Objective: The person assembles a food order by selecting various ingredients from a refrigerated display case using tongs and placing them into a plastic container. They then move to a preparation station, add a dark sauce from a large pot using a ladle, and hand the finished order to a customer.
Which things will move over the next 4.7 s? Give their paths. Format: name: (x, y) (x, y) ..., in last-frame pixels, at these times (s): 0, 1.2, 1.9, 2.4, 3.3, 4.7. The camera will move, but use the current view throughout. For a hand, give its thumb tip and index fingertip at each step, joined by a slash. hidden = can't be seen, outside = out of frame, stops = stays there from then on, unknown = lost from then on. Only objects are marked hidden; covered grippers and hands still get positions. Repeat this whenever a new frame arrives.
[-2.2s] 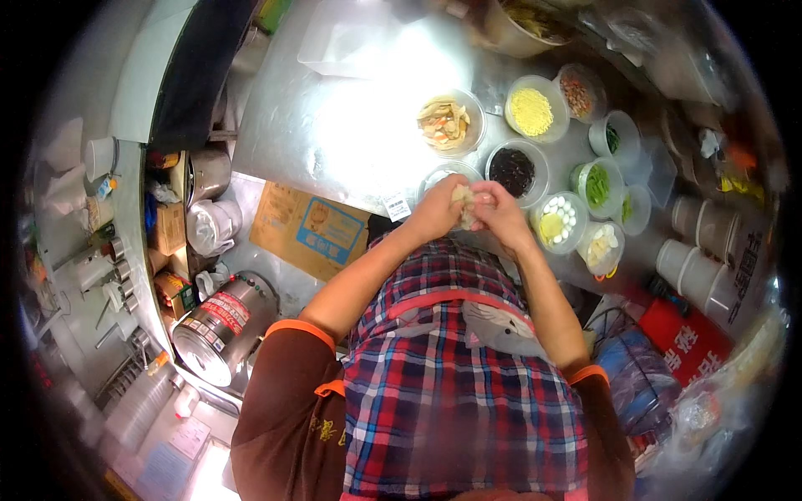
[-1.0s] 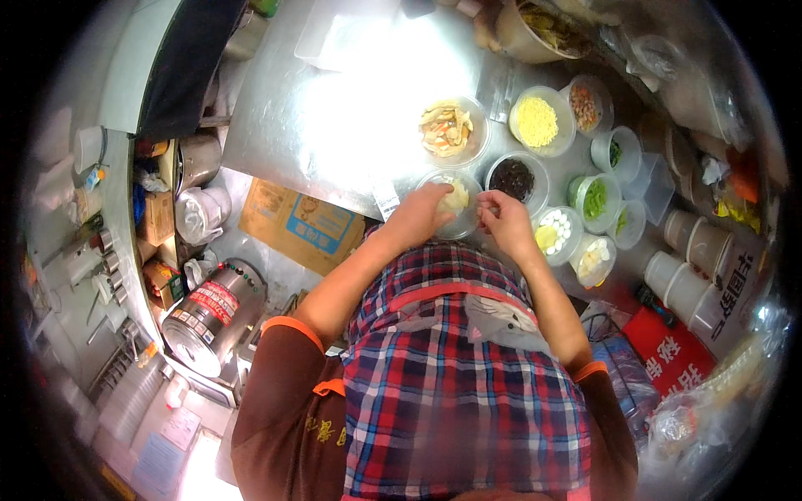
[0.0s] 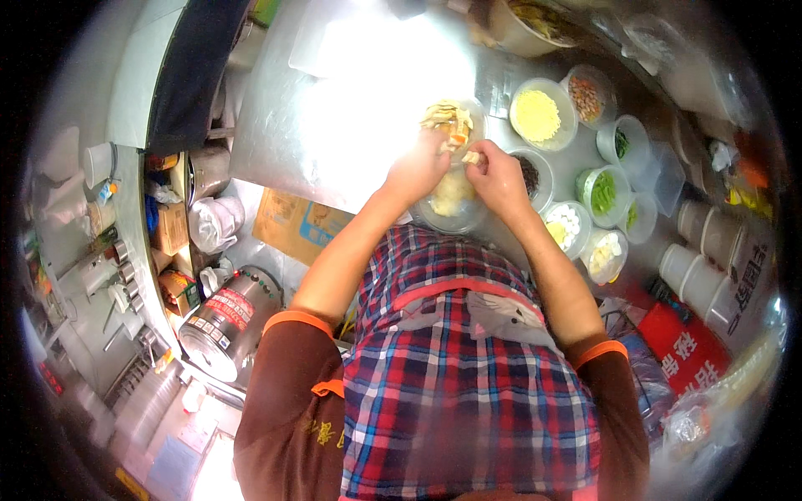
left hand: (448, 152)/(442, 139) (425, 174)/(430, 162) (540, 223)/(545, 216) (548, 232)/(550, 227) (400, 152)/(408, 148) (540, 227)/(542, 209)
right hand: (469, 167)/(475, 149) (603, 240)/(605, 233) (568, 214)/(578, 213) (574, 200)/(573, 207) (457, 164)/(462, 147) (556, 208)/(549, 196)

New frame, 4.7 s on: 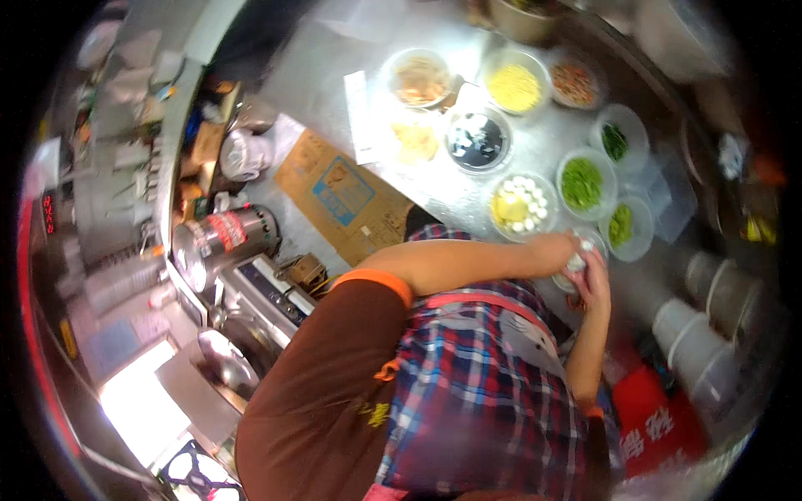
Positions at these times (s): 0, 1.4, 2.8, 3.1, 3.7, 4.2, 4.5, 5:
white tofu cubes: hidden (579, 255) (442, 177) (409, 140) (414, 129) (418, 120) (418, 120) hidden
left hand: (564, 262)/(570, 246) (584, 283)/(582, 276) (470, 149)/(485, 172) (423, 153)/(429, 146) (433, 131)/(437, 126) (517, 198)/(525, 191) (517, 192)/(525, 185) (362, 167)/(366, 165)
right hand: (583, 250)/(579, 237) (597, 246)/(588, 260) (483, 172)/(489, 161) (439, 162)/(448, 142) (597, 254)/(600, 247) (581, 232)/(586, 223) (579, 229)/(582, 220) (605, 237)/(611, 225)

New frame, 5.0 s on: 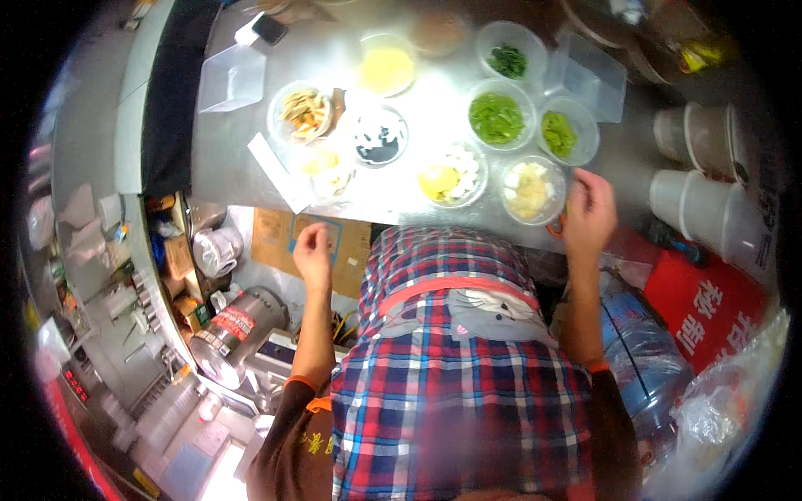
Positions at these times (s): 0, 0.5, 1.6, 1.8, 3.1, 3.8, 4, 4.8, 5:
small clear plastic bowl: (326, 172) (326, 172) (322, 223) (269, 204) (175, 22) hidden hidden hidden hidden
long paper order receipt: (278, 173) (278, 173) (213, 243) (196, 194) (117, 92) outside hidden hidden hidden
white tofu cubes: hidden hidden (321, 232) (262, 207) (157, 11) hidden hidden hidden hidden
left hand: (322, 231)/(325, 226) (320, 263)/(319, 266) (223, 240)/(227, 219) (195, 205)/(204, 192) (149, 80)/(161, 90) outside unknown
right hand: (578, 188)/(579, 173) (626, 231)/(626, 240) (377, 228)/(374, 228) (322, 206)/(320, 207) (240, 43)/(240, 59) outside unknown

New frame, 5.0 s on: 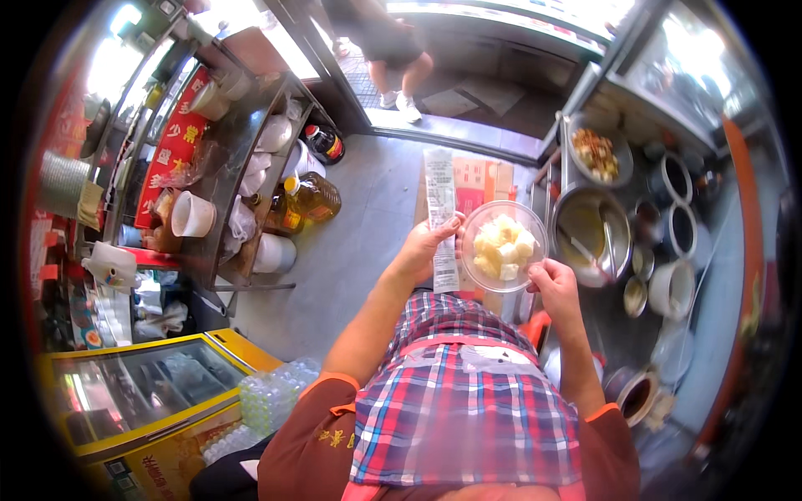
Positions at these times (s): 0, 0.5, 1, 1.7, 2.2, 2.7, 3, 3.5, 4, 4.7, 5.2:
small clear plastic bowl: (503, 247) (478, 114) outside outside outside outside outside outside stops
long paper order receipt: (442, 219) (434, 90) outside outside outside outside outside outside outside outside outside
white tofu cubes: (514, 254) (485, 120) (501, 22) outside outside outside outside outside outside hidden hidden
left hand: (454, 225)/(462, 226) (451, 101)/(448, 100) outside outside outside outside outside outside outside stops
right hand: (533, 267)/(530, 277) (507, 128)/(506, 141) (564, 19)/(568, 26) outside outside outside outside outside outside outside outside

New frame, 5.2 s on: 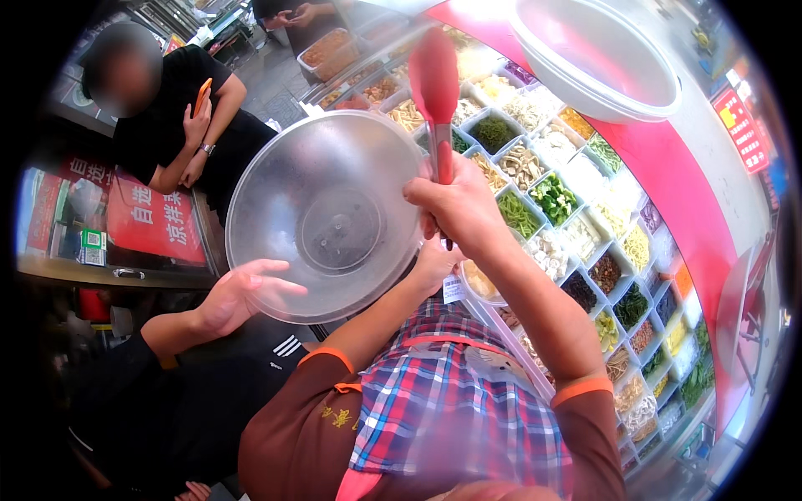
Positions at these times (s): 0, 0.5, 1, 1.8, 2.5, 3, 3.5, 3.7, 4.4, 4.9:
small clear plastic bowl: (486, 278) (454, 211) (415, 123) (410, 76) (414, 75) (414, 79) (411, 76) (412, 75) (419, 78) (439, 106)
long paper order receipt: (452, 287) (412, 183) (380, 111) (393, 76) (392, 74) (393, 80) (391, 79) (393, 78) (400, 74) (414, 91)
red-tipped tongs: (439, 125) (748, 224) (539, 144) (458, 79) (480, 82) (449, 78) (453, 79) (456, 78) (459, 94) (474, 128)
large translucent mixing bowl: (330, 215) (659, 32) (636, 65) stops
left hand: (464, 244)/(460, 237) (435, 198)/(433, 193) (393, 117)/(390, 115) (400, 77)/(400, 77) (401, 76)/(400, 77) (402, 81)/(401, 81) (401, 80)/(399, 80) (402, 79)/(400, 79) (406, 77)/(407, 78) (421, 98)/(421, 97)
right hand: (411, 187)/(427, 184) (758, 149)/(753, 142) (492, 102)/(516, 102) (437, 54)/(442, 54) (439, 49)/(445, 48) (433, 55)/(436, 55) (434, 53)/(436, 53) (435, 50)/(438, 49) (426, 58)/(430, 51) (452, 87)/(461, 79)

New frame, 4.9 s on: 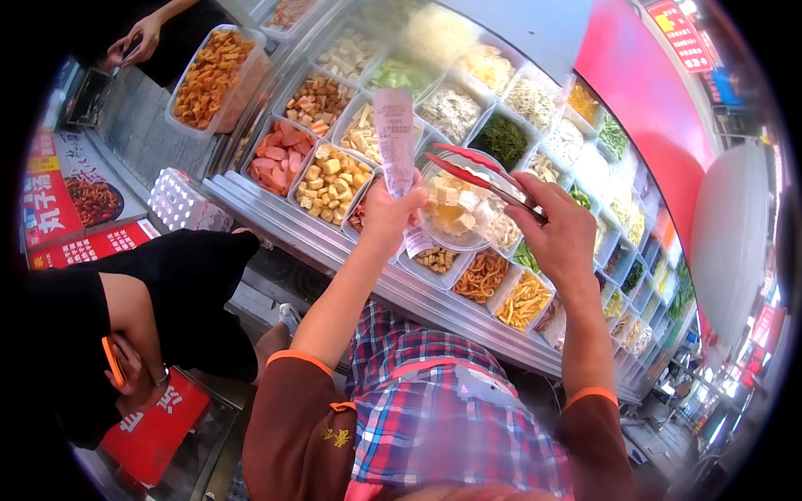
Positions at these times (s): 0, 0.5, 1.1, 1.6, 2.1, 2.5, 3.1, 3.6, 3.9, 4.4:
small clear plastic bowl: (462, 203) (528, 256) (599, 276) (619, 242) (623, 237) (611, 256) (618, 249) (618, 235) (620, 225) (621, 225)
long paper order receipt: (399, 169) (493, 229) (579, 264) (601, 225) (605, 223) (587, 249) (596, 241) (599, 222) (601, 214) (602, 213)
red-tipped tongs: (486, 180) (620, 257) (650, 236) (669, 223) (648, 258) (636, 217) (663, 220) (665, 228) (666, 232) (668, 240)
left hand: (423, 190)/(414, 177) (508, 248)/(499, 234) (587, 278)/(582, 268) (610, 238)/(607, 232) (612, 236)/(609, 230) (597, 258)/(594, 251) (605, 253)/(601, 245) (608, 234)/(605, 229) (611, 225)/(607, 220) (609, 225)/(607, 219)
right hand: (513, 207)/(520, 177) (617, 275)/(623, 272) (642, 211)/(648, 205) (669, 237)/(672, 229) (655, 273)/(659, 260) (641, 230)/(646, 223) (664, 229)/(667, 223) (689, 245)/(694, 242) (679, 260)/(686, 253) (666, 260)/(674, 244)

